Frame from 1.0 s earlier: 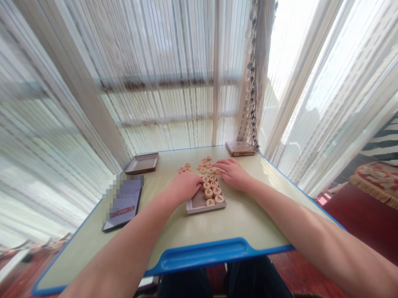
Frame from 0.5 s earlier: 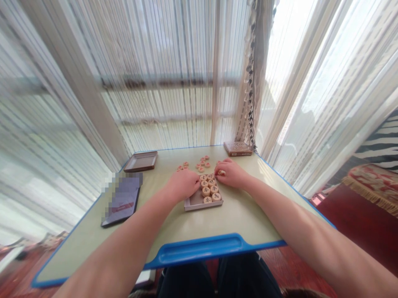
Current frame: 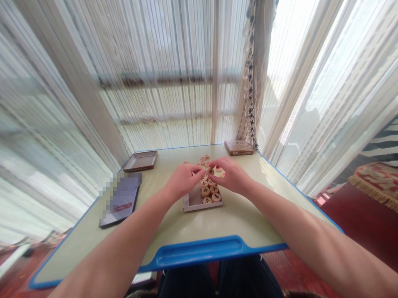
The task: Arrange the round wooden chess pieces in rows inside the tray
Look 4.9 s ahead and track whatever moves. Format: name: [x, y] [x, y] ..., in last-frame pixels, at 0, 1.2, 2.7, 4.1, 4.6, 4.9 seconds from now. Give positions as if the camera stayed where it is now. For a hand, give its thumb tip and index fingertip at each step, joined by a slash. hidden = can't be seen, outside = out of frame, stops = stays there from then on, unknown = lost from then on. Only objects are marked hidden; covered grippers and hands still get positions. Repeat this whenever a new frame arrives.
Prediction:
round wooden chess piece with black character: [208, 171] [207, 173] [206, 197] [218, 210] stops
left hand: [206, 172]/[206, 177] [206, 175]/[206, 172] [198, 178]/[197, 181] [197, 193]/[193, 195] [191, 176]/[191, 173] [192, 177]/[194, 179]
right hand: [210, 176]/[210, 169] [211, 178]/[209, 173] [211, 203]/[204, 199] [216, 170]/[214, 174] [217, 172]/[217, 162] [216, 173]/[214, 163]

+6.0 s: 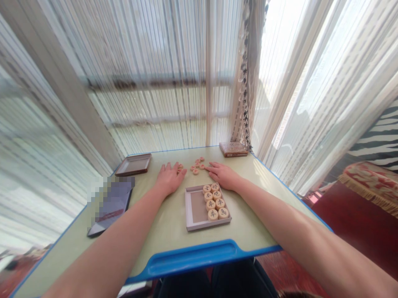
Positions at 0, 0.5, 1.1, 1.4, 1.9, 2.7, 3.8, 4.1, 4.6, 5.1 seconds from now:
left hand: [186, 169]/[179, 162] [181, 163]/[179, 158] [177, 171]/[182, 165] [184, 171]/[186, 171] [186, 175]/[180, 177] [166, 168]/[174, 165] [173, 181]/[174, 178] [183, 178]/[179, 177] [181, 179]/[181, 177] [172, 171]/[177, 168]
right hand: [210, 173]/[205, 167] [198, 166]/[200, 153] [212, 162]/[205, 159] [213, 166]/[205, 165] [206, 166]/[202, 166] [204, 165]/[200, 165] [212, 159]/[215, 165] [216, 166]/[215, 169] [217, 173]/[211, 170] [215, 170]/[212, 169]

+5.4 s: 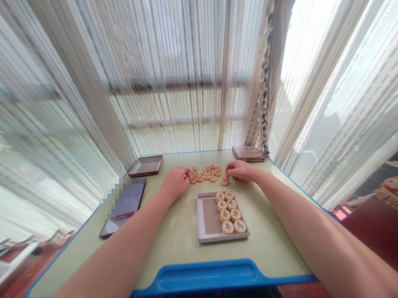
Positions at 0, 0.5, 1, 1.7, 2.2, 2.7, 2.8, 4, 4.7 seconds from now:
left hand: [186, 177]/[191, 173] [190, 176]/[193, 175] [200, 182]/[199, 177] [203, 184]/[206, 175] [197, 179]/[198, 170] [195, 179]/[200, 171] [196, 181]/[203, 174] [184, 178]/[190, 176] [197, 182]/[197, 179]
right hand: [228, 174]/[227, 176] [220, 171]/[218, 171] [220, 172]/[216, 169] [216, 172]/[211, 168] [220, 170]/[214, 164] [213, 177]/[210, 175] [213, 179]/[209, 177] [219, 175]/[215, 171] [227, 171]/[221, 167]

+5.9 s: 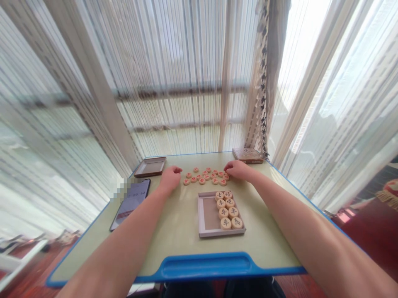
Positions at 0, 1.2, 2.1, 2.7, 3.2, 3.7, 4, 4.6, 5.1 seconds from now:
round wooden chess piece with red character: hidden hidden [202, 172] [203, 176] [203, 176] [203, 195] stops
left hand: [177, 174]/[182, 171] [187, 176]/[187, 175] [201, 169]/[202, 172] [204, 175]/[205, 178] [202, 175]/[202, 181] [196, 176]/[194, 183] stops
right hand: [229, 171]/[224, 171] [230, 163]/[227, 159] [209, 172]/[206, 164] [205, 178]/[203, 176] [204, 180]/[204, 177] [204, 199]/[205, 196] [204, 201]/[210, 199] [203, 200]/[206, 199] [203, 198]/[205, 197]

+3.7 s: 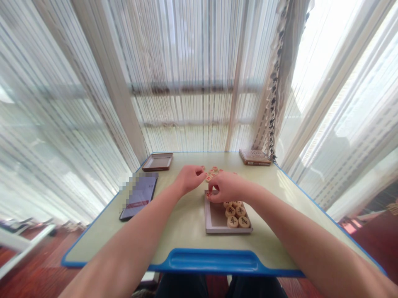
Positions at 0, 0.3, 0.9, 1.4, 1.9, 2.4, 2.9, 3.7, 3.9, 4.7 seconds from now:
left hand: [204, 174]/[202, 181] [205, 174]/[202, 181] [204, 174]/[201, 181] [202, 173]/[200, 180] [201, 171]/[199, 178] [193, 172]/[199, 167] [192, 175]/[201, 168] [196, 173]/[202, 168] [191, 174]/[196, 169] [194, 176]/[196, 172]
right hand: [211, 198]/[212, 194] [211, 200]/[217, 198] [211, 199]/[212, 197] [211, 197]/[212, 196] [210, 197]/[212, 193] [224, 170]/[221, 169] [233, 170]/[228, 168] [229, 169]/[226, 168] [237, 168]/[236, 170] [228, 169]/[231, 172]

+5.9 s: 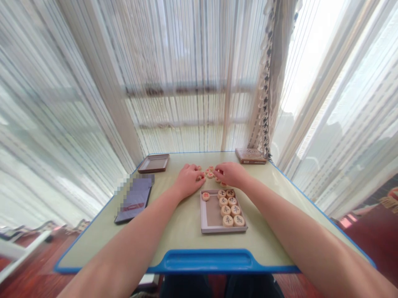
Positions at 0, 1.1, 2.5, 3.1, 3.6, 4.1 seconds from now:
round wooden chess piece with red character: [216, 172] [204, 169] [207, 166] stops
left hand: [205, 180]/[205, 178] [200, 164]/[204, 170] [208, 168]/[207, 162] [208, 169]/[203, 165] [206, 167]/[205, 164] [206, 168]/[206, 162]
right hand: [214, 173]/[218, 176] [206, 173]/[205, 169] [209, 171]/[208, 165] [208, 168]/[205, 163] [208, 169]/[209, 165] [208, 169]/[208, 162]

